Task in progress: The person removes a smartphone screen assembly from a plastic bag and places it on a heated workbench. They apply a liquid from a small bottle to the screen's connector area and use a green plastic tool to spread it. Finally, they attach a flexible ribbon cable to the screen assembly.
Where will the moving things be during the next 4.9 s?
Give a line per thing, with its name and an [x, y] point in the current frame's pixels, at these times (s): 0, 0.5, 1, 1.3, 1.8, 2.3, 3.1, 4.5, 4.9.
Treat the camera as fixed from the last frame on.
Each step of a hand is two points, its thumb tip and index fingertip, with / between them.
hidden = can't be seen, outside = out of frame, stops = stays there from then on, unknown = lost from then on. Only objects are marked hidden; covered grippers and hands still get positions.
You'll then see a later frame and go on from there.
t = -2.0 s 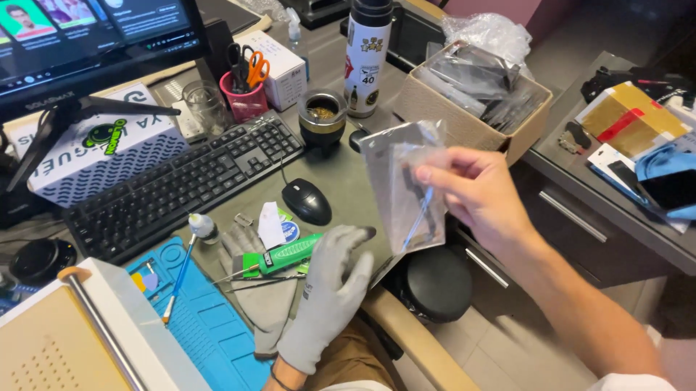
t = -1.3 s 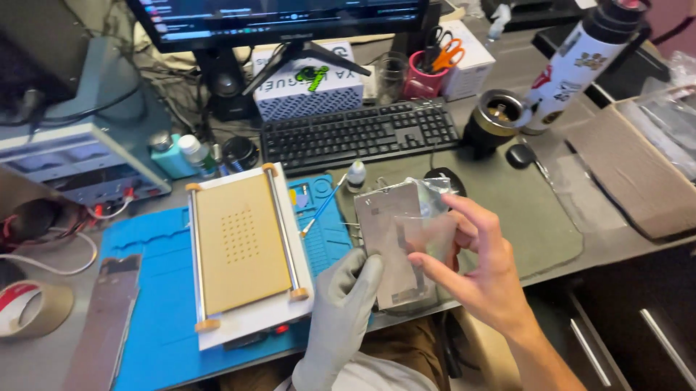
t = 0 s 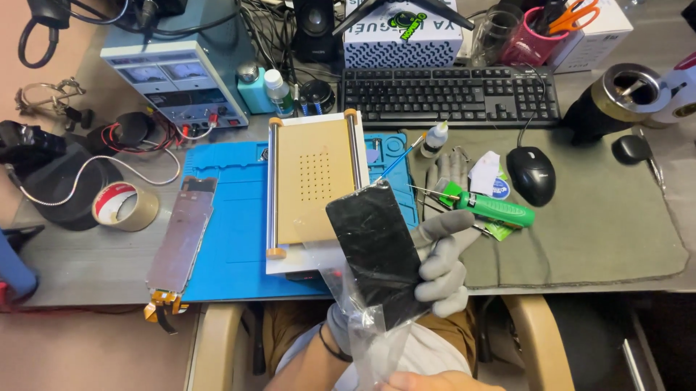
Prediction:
smartphone screen assembly: [377, 256] [382, 248] [360, 241] [351, 225] [320, 211] [311, 205] [310, 199] [420, 264] [452, 238]
clear plastic bag: [364, 315] [375, 325] [419, 323] [415, 257] [396, 234] [393, 221] [385, 210] [329, 154] [382, 169]
left hand: [391, 225]/[470, 219] [405, 220]/[468, 219] [337, 217]/[378, 208] [328, 225]/[330, 204] [298, 213]/[298, 210] [288, 209]/[290, 192] [295, 211]/[292, 243] [276, 147]/[295, 113] [320, 147]/[341, 119]

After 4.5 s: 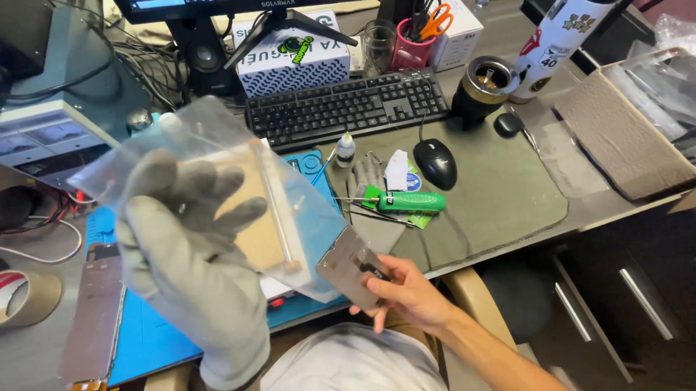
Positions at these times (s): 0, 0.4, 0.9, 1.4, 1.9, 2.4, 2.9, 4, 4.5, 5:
smartphone screen assembly: [356, 272] [380, 239] [396, 237] [396, 237] [396, 237] [396, 237] [396, 237] [370, 223] [331, 265] [242, 279]
clear plastic bag: [212, 195] [276, 196] [395, 240] [579, 177] [564, 178] outside [680, 105] hidden hidden hidden
left hand: [146, 203]/[164, 163] [202, 190]/[223, 157] [348, 203]/[367, 186] [414, 223]/[418, 203] [412, 235]/[418, 216] [416, 239]/[425, 226] [404, 244]/[416, 235] [349, 303]/[364, 296] [293, 277]/[296, 261] [221, 263]/[230, 293]
right hand: [368, 282]/[353, 272] [392, 250]/[388, 222] [441, 263]/[430, 240] [595, 150]/[594, 156] [583, 161]/[580, 150] outside outside [401, 241]/[394, 231] [379, 251]/[358, 265] [318, 268]/[310, 295]

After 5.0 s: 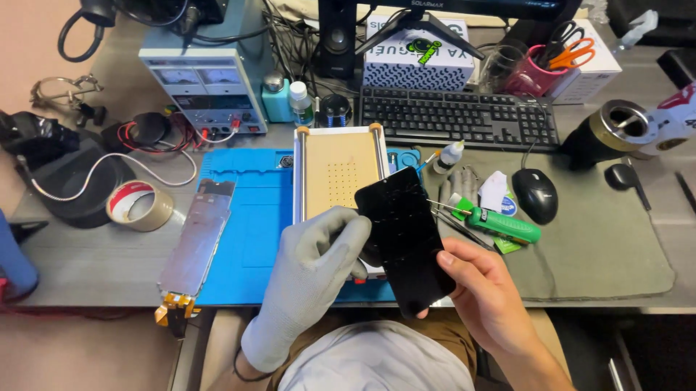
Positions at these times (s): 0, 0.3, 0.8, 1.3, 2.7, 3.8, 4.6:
smartphone screen assembly: [405, 241] [418, 259] [411, 254] [410, 262] [375, 259] [343, 159] [341, 183]
left hand: [364, 224]/[362, 253] [363, 241]/[375, 259] [365, 240]/[376, 251] [363, 236]/[377, 247] [364, 288]/[388, 193] [334, 143]/[318, 100] [318, 172]/[318, 159]
right hand: [439, 256]/[421, 278] [456, 274]/[436, 289] [449, 282]/[427, 272] [443, 289]/[421, 287] [411, 347]/[437, 260] [368, 212]/[372, 195] [396, 271]/[403, 234]

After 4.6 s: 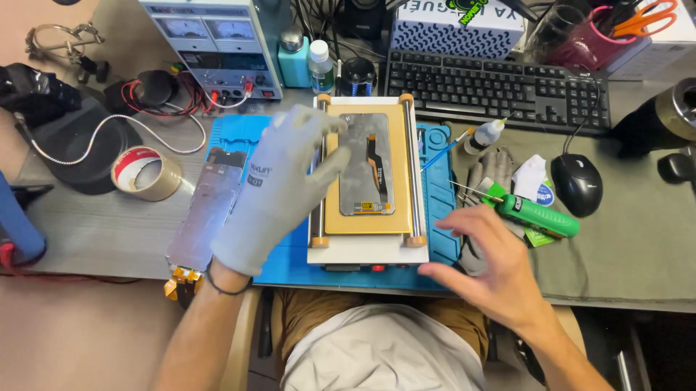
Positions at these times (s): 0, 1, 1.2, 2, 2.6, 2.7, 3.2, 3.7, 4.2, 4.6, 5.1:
small dropper bottle: [484, 136] [490, 133] [492, 135] [453, 170] [442, 164] [445, 166] [452, 167] [484, 141] [483, 137] [476, 137] [476, 137]
left hand: [343, 149]/[344, 134] [390, 165]/[395, 160] [392, 192]/[395, 188] [382, 198]/[390, 194] [382, 194]/[392, 188] [383, 195]/[391, 187] [382, 195]/[386, 191] [373, 194]/[376, 192] [373, 196]/[391, 169] [373, 192]/[382, 116] [384, 194]/[394, 184]
right hand: [424, 264]/[436, 225] [472, 143]/[484, 136] [481, 149]/[480, 132] [447, 174]/[448, 169] [438, 167]/[441, 166] [440, 167]/[444, 166] [450, 169]/[453, 168] [483, 154]/[508, 135] [472, 154]/[495, 129] [489, 190]/[498, 182] [492, 192]/[505, 193]

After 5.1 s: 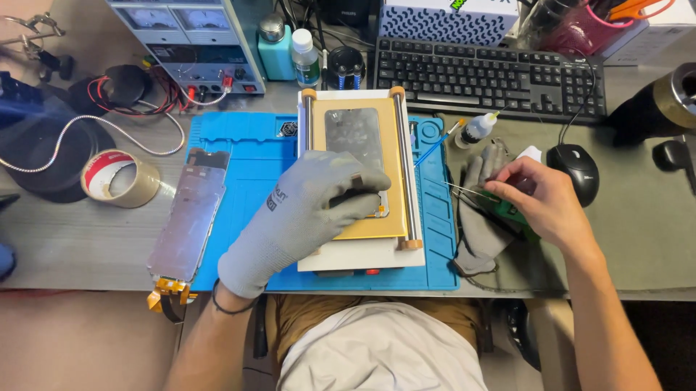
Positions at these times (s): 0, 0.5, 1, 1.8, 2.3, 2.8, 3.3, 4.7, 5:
small green scraper blade: [493, 192] [446, 193] [392, 183] stops
left hand: [378, 198]/[388, 187] [374, 197]/[375, 199] [373, 196]/[369, 196] [374, 197]/[366, 196] [375, 198]/[367, 194] [376, 198]/[368, 192] [373, 196]/[364, 191] stops
right hand: [488, 187]/[501, 188] [459, 196]/[462, 188] [400, 188]/[404, 179] [391, 194]/[397, 180] [394, 195]/[397, 178] [397, 198]/[399, 180] [396, 198]/[401, 183] [391, 195]/[395, 185] [390, 195]/[395, 186]

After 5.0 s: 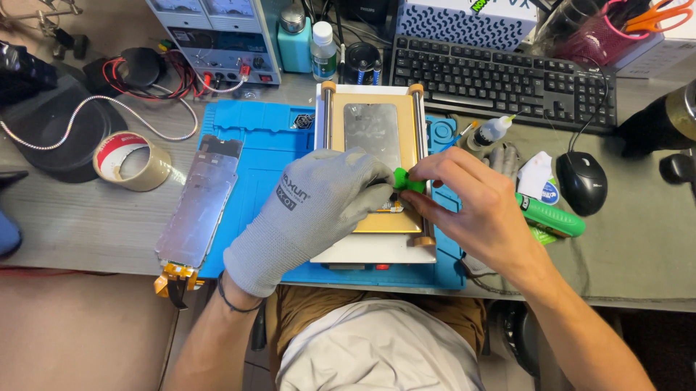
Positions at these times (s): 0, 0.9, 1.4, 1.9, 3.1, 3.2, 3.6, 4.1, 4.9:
small dropper bottle: [488, 133] [488, 133] [488, 133] [488, 133] [491, 131] [489, 130] [463, 157] [452, 164] [451, 167]
right hand: [407, 190]/[413, 181] [406, 190]/[416, 184] [406, 190]/[414, 181] [403, 188]/[411, 181] [478, 138]/[503, 116] [473, 140]/[487, 123] [484, 147]/[465, 132] [472, 144]/[446, 141] [465, 148]/[444, 144]

